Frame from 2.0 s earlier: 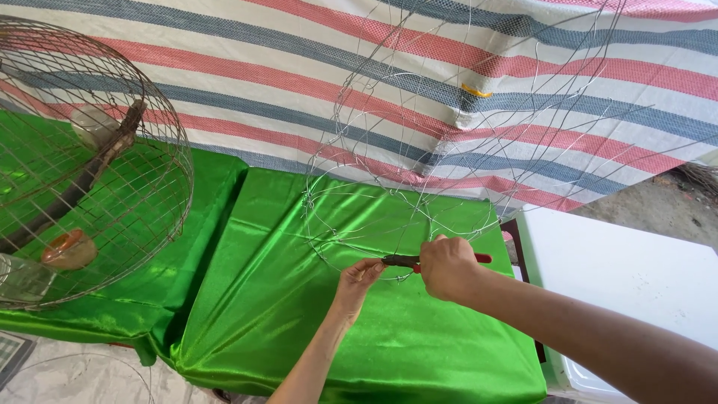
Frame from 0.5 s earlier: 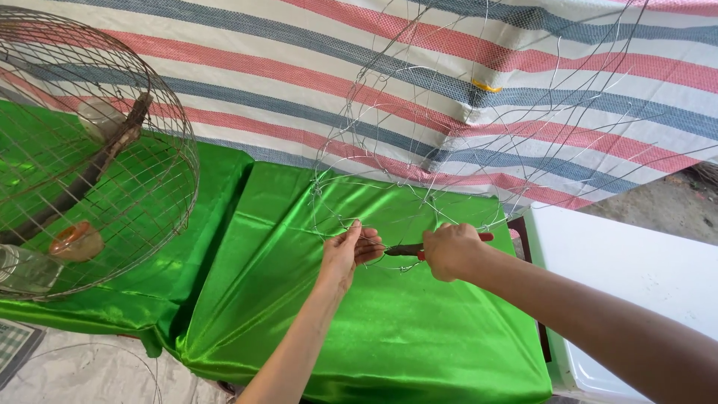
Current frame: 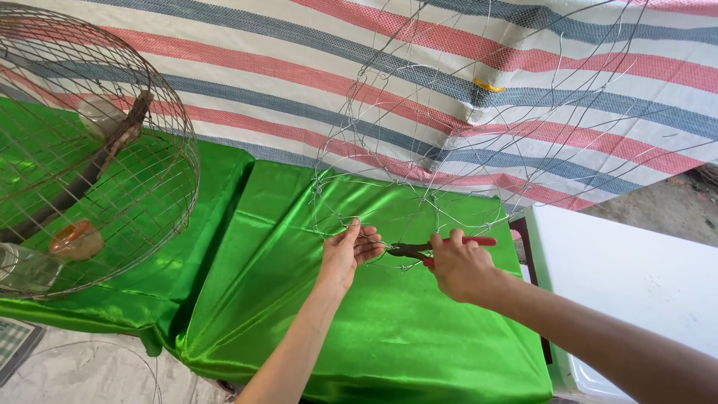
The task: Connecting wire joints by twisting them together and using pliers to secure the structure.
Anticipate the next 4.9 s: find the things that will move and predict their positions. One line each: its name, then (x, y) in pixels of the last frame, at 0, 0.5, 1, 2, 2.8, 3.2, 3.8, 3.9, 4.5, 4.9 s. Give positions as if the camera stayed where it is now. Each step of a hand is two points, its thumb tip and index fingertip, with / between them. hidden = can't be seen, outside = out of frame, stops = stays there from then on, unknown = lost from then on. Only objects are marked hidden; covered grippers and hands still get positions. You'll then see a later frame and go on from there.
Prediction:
right hand: (432, 265)/(441, 248) (431, 264)/(441, 250) (438, 266)/(441, 253) (444, 269)/(446, 256) (436, 268)/(440, 257) (441, 260)/(440, 256) (448, 266)/(444, 254) (453, 269)/(450, 254) (428, 269)/(438, 253) (422, 270)/(434, 260)

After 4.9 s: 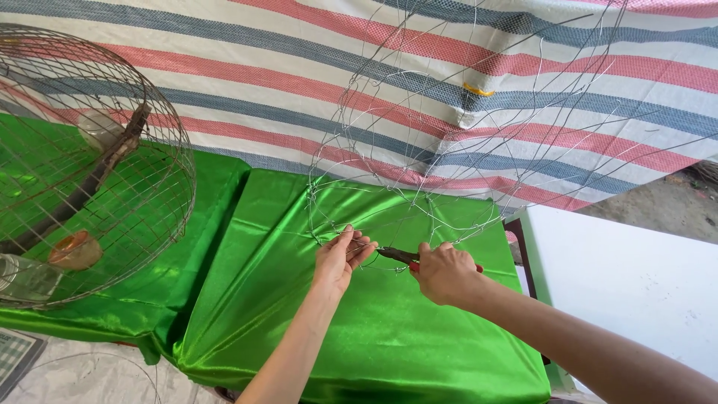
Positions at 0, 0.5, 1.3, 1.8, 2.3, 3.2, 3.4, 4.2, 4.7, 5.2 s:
right hand: (416, 272)/(428, 262) (429, 270)/(431, 264) (439, 270)/(428, 258) (437, 266)/(428, 259) (433, 259)/(432, 259) (446, 268)/(433, 258) (448, 272)/(438, 258) (423, 267)/(429, 261) (437, 259)/(430, 252) (441, 257)/(431, 251)

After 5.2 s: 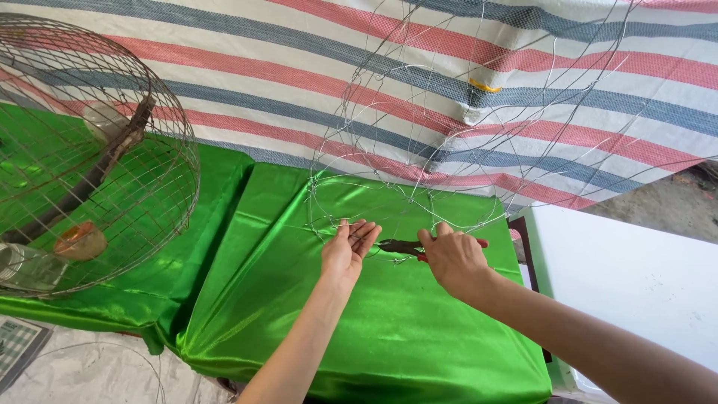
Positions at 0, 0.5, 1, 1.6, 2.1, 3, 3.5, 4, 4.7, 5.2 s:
red-handled pliers: (423, 249) (423, 253) (425, 253) (425, 255) (425, 254) (424, 254) (424, 254) (423, 255) (428, 254) (456, 311)
right hand: (444, 253)/(434, 247) (429, 264)/(434, 252) (438, 263)/(434, 254) (437, 261)/(433, 257) (441, 260)/(435, 256) (440, 258)/(433, 257) (440, 257)/(436, 260) (439, 258)/(435, 261) (442, 262)/(436, 254) (455, 320)/(457, 300)

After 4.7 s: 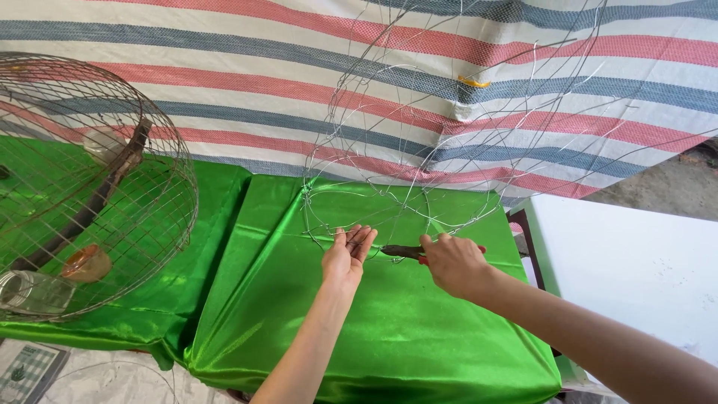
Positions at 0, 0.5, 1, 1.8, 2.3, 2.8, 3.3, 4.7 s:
red-handled pliers: (424, 254) (459, 309) (457, 315) stops
unfinished wire cage frame: (434, 141) (428, 141) (427, 144) (432, 139) (420, 127) (397, 117) (404, 125) (411, 153)
left hand: (337, 230)/(357, 228) (340, 230)/(355, 228) (335, 232)/(355, 229) (427, 251)/(422, 218) (419, 187)/(411, 179) (397, 160)/(376, 164) (383, 178)/(370, 190) (374, 198)/(366, 217)
right hand: (440, 261)/(433, 253) (458, 317)/(459, 297) (413, 281)/(413, 257) (382, 252)/(383, 249) (383, 254)/(399, 263) (376, 255)/(375, 234) (518, 162)/(494, 174) (494, 194)/(507, 179)

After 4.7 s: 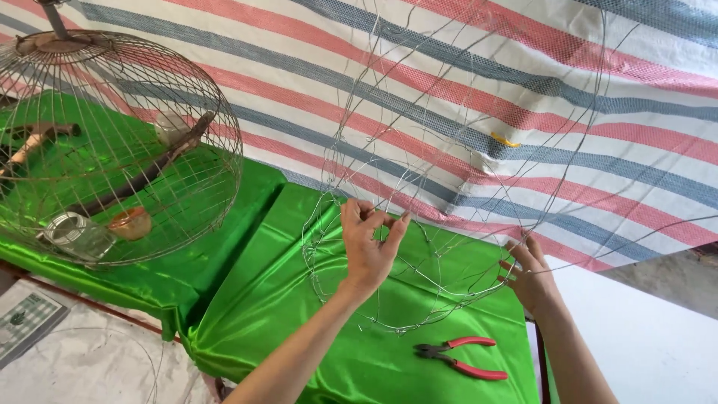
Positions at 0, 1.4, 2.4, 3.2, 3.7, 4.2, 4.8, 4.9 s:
unfinished wire cage frame: (440, 189) (437, 190) (436, 190) (427, 190) (426, 189) (431, 193) (423, 186) (420, 186)
left hand: (402, 219)/(391, 235) (356, 218)/(335, 180) (366, 197)/(342, 189) (353, 185)/(346, 197) (353, 184)/(345, 192) (357, 189)/(347, 195) (350, 186)/(342, 195) (351, 183)/(341, 190)
right hand: (509, 243)/(522, 232) (387, 267)/(387, 268) (382, 266)/(403, 284) (385, 264)/(355, 224) (413, 267)/(383, 238) (379, 236)/(361, 233) (348, 216)/(345, 219) (350, 215)/(348, 219)

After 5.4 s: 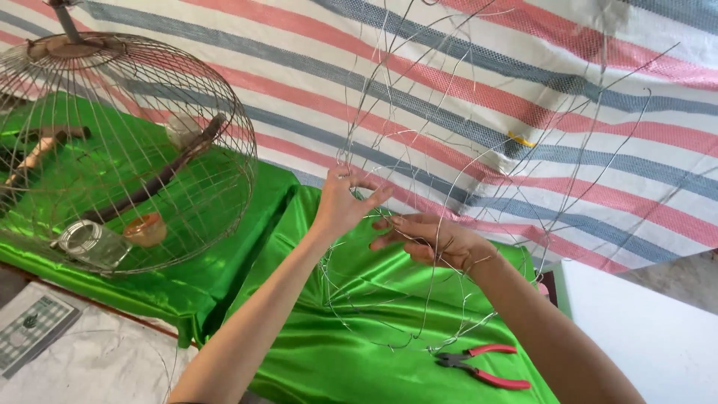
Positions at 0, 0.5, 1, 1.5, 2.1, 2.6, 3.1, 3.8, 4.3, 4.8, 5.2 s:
unfinished wire cage frame: (454, 196) (462, 191) (462, 189) (463, 188) (460, 191) (463, 192) (463, 191) (468, 200) stops
left hand: (393, 190)/(377, 190) (391, 193)/(379, 192) (392, 194)/(376, 194) (379, 199)/(370, 187) (353, 238)/(357, 230) (348, 240)/(357, 229) (347, 236)/(353, 232) (330, 243)/(341, 237) (325, 247)/(337, 241) (326, 246)/(329, 244) (325, 241)/(328, 240)
right hand: (393, 218)/(382, 229) (391, 216)/(377, 234) (389, 220)/(373, 233) (388, 221)/(373, 236) (389, 223)/(376, 241) (390, 222)/(377, 240) (391, 225)/(379, 230) (386, 224)/(382, 240) (384, 219)/(368, 236) (383, 224)/(364, 235) (382, 220)/(373, 220)

